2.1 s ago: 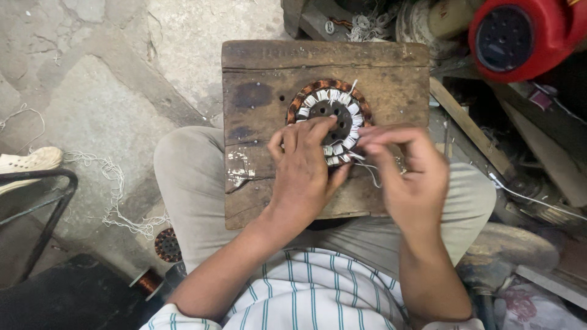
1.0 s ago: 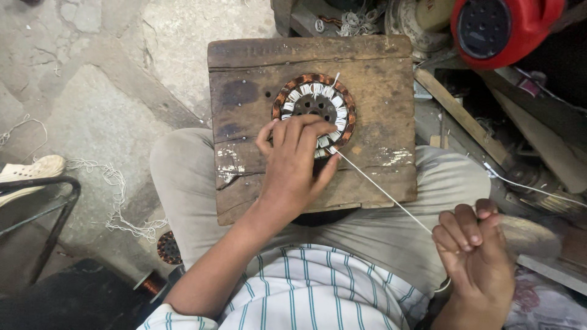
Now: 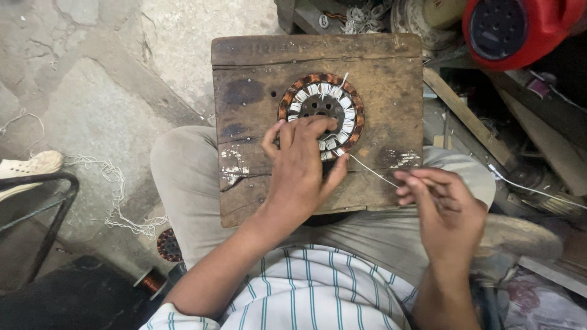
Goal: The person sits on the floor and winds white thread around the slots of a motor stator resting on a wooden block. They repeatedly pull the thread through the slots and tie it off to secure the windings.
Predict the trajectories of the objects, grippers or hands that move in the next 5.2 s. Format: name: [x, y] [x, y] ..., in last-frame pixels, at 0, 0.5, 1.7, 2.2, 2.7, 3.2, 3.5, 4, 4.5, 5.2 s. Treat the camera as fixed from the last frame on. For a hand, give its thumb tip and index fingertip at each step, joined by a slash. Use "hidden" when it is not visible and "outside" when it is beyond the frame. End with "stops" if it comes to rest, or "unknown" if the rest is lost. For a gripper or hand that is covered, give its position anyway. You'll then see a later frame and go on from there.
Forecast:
white binding thread: [380, 176] [368, 169] [382, 157] [383, 163] [376, 179] [370, 187] [377, 181] [369, 166] stops
left hand: [344, 156]/[328, 122] [347, 157]/[328, 123] [346, 159]/[329, 122] [346, 159]/[329, 123] [346, 158]/[330, 123] [347, 159]/[338, 126] [349, 167]/[351, 153] [340, 164]/[353, 153] [343, 162]/[352, 154] [348, 159]/[344, 128]
right hand: [411, 177]/[414, 166] [369, 169]/[376, 164] [366, 152]/[369, 143] [362, 164]/[367, 154] [358, 180]/[365, 169] [359, 185]/[361, 179] [358, 179]/[372, 173] [375, 178]/[382, 172] [375, 176]/[384, 176] [373, 169]/[385, 162]

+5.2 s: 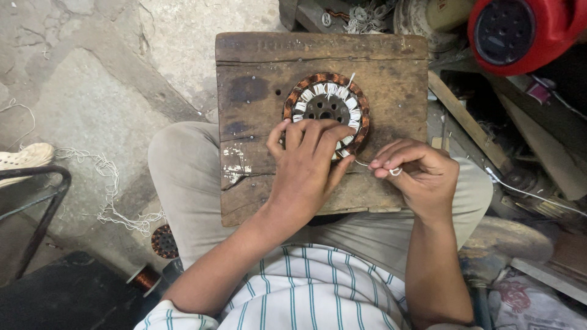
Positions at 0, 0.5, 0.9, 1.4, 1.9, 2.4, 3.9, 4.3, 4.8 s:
white binding thread: [369, 166] [368, 165] [368, 165] [386, 170] [369, 165] [368, 165] [353, 165] [344, 139] [384, 171]
left hand: [351, 160]/[348, 129] [352, 161]/[348, 130] [350, 162]/[350, 130] [348, 162]/[347, 128] [348, 161]/[346, 128] [348, 160]/[345, 128] [346, 158]/[328, 122] [342, 161]/[326, 119] [349, 158]/[330, 117]
right hand: [375, 170]/[388, 165] [378, 165]/[389, 162] [377, 166]/[389, 161] [371, 167]/[385, 164] [373, 162]/[389, 164] [371, 169]/[387, 172] [356, 167]/[357, 152] [337, 147]/[338, 125] [487, 159]/[473, 160]

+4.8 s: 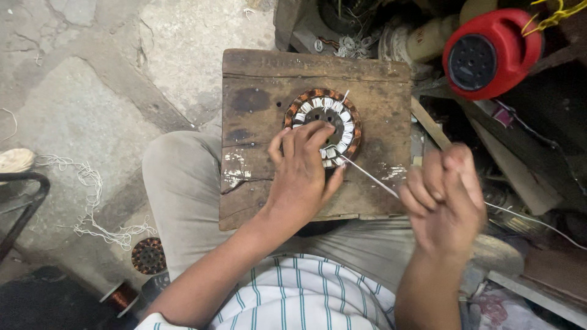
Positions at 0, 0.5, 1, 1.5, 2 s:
white binding thread: [374, 180] [371, 203] [372, 198] [360, 186] [358, 172]
left hand: [341, 169]/[326, 129] [342, 169]/[339, 145] [341, 170]/[334, 162] stops
right hand: [462, 169]/[451, 169] [445, 222]/[439, 224] [435, 209]/[424, 198] [377, 183]/[375, 171] [364, 173]/[368, 166]

